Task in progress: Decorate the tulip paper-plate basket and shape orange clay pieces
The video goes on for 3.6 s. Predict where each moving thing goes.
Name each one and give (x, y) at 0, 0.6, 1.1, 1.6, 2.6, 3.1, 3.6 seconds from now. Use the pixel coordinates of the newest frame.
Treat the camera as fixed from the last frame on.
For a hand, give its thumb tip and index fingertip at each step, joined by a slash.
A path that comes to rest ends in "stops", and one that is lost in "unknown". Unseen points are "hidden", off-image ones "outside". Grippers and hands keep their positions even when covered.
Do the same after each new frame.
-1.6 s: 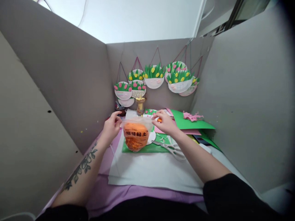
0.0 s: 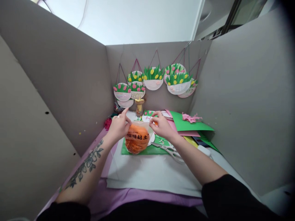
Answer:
bag of orange clay: (137, 138) (138, 138) (138, 139) (138, 140) (137, 140) (137, 141) (129, 121)
small orange clay piece: (156, 123) (158, 124) (160, 124) (159, 125) (162, 128) (160, 129) (168, 132)
left hand: (129, 124)/(130, 111) (131, 124)/(132, 109) (135, 124)/(137, 109) (140, 124)/(145, 112) (125, 125)/(130, 114) (135, 137)/(134, 129) (117, 110)/(117, 112)
right hand: (151, 124)/(150, 126) (152, 124)/(152, 126) (153, 123)/(153, 125) (153, 124)/(153, 126) (155, 128)/(155, 130) (153, 128)/(153, 130) (164, 124)/(166, 121)

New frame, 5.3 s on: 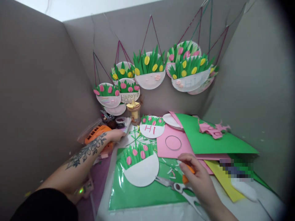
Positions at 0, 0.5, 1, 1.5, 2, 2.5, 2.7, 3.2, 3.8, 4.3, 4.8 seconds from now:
small orange clay piece: (188, 174) (187, 172) (188, 171) (188, 172) (185, 174) (184, 174) (185, 174) (183, 176) (191, 182) (181, 206) (144, 205)
small brown clay packet: hidden hidden hidden hidden (117, 140) (125, 143) stops
small black clay packet: hidden hidden hidden hidden hidden hidden hidden (117, 117) (118, 129) (119, 140) (119, 140)
right hand: (180, 163)/(180, 161) (180, 163)/(179, 163) (180, 163)/(180, 165) (180, 164)/(180, 168) (175, 170)/(176, 171) (176, 168)/(175, 172) (174, 168)/(175, 173) (174, 171)/(173, 176) (190, 163)/(186, 165) (193, 192)/(191, 184) outside/(145, 193)

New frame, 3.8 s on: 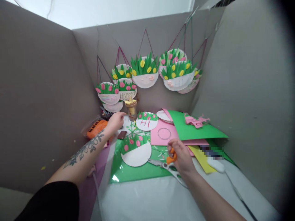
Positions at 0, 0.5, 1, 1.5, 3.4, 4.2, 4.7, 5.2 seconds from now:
small orange clay piece: (172, 156) (161, 165) (136, 167) (152, 185) (154, 145) (147, 147) (173, 151) (178, 152)
small black clay packet: (117, 121) (118, 128) stops
left hand: (123, 119)/(127, 118) (144, 154)/(161, 149) (127, 151)/(135, 138) unknown
right hand: (172, 142)/(169, 145) (167, 152)/(168, 149) outside/(136, 157) (154, 201)/(160, 146) (168, 162)/(155, 137) (159, 156)/(154, 137) (183, 141)/(168, 146) (196, 137)/(182, 150)

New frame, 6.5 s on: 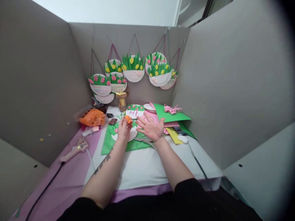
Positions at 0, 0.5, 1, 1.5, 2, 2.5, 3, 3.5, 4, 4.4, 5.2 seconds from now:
small orange clay piece: (128, 119) (131, 120) (131, 122) (130, 122) (132, 123) (135, 125) (140, 125) stops

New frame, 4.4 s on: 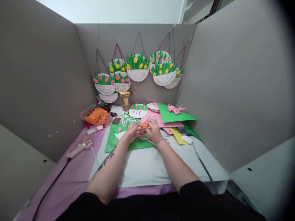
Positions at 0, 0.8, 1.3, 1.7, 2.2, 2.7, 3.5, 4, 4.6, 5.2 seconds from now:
small orange clay piece: (144, 125) (144, 127) (144, 124) (141, 124) (142, 123) (143, 124) (142, 125) (143, 126) (136, 123) (136, 120)
left hand: (140, 123)/(144, 125) (141, 125)/(142, 124) (140, 124)/(139, 119) (141, 126)/(140, 122) (140, 124)/(140, 122) (141, 125)/(140, 119) (141, 126)/(138, 122) (140, 124)/(144, 123) (137, 123)/(134, 119) (136, 122)/(135, 118)
right hand: (144, 126)/(143, 124) (144, 127)/(143, 123) (145, 126)/(143, 124) (143, 127)/(143, 120) (143, 127)/(145, 117) (144, 125)/(144, 118) (141, 128)/(140, 122) (144, 127)/(140, 124) (163, 119)/(146, 113) (167, 117)/(148, 113)

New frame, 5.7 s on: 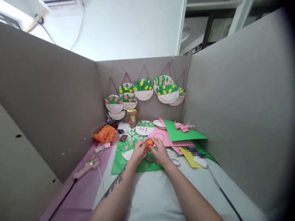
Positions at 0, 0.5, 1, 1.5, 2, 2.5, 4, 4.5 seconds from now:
left hand: (146, 141)/(148, 137) (147, 141)/(149, 140) (148, 142)/(149, 141) (146, 141)/(147, 138) (148, 143)/(148, 140) (149, 143)/(148, 140) (135, 136)/(135, 136) (151, 146)/(148, 134)
right hand: (150, 145)/(149, 137) (153, 143)/(151, 142) (151, 146)/(149, 135) (149, 146)/(148, 139) (149, 147)/(148, 136) (151, 143)/(149, 141) (165, 137)/(165, 135) (154, 140)/(154, 132)

